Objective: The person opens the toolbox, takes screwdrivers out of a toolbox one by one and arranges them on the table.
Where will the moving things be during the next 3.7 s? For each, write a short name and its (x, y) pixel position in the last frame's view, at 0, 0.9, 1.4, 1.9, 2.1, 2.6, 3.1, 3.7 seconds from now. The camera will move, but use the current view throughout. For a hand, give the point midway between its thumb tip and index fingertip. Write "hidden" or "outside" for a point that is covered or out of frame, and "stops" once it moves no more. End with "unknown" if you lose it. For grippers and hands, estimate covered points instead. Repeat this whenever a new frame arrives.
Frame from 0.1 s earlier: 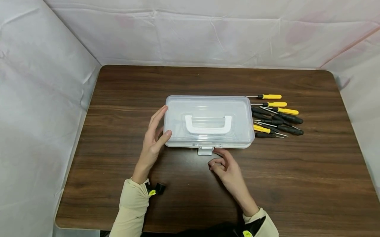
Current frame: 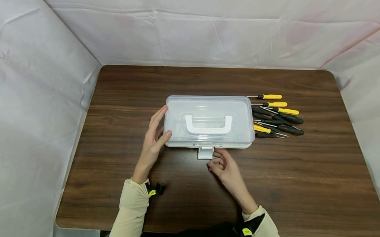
right hand: (210, 158) (207, 156) (206, 152) (206, 153) (210, 152) (232, 153) (219, 146) (219, 144)

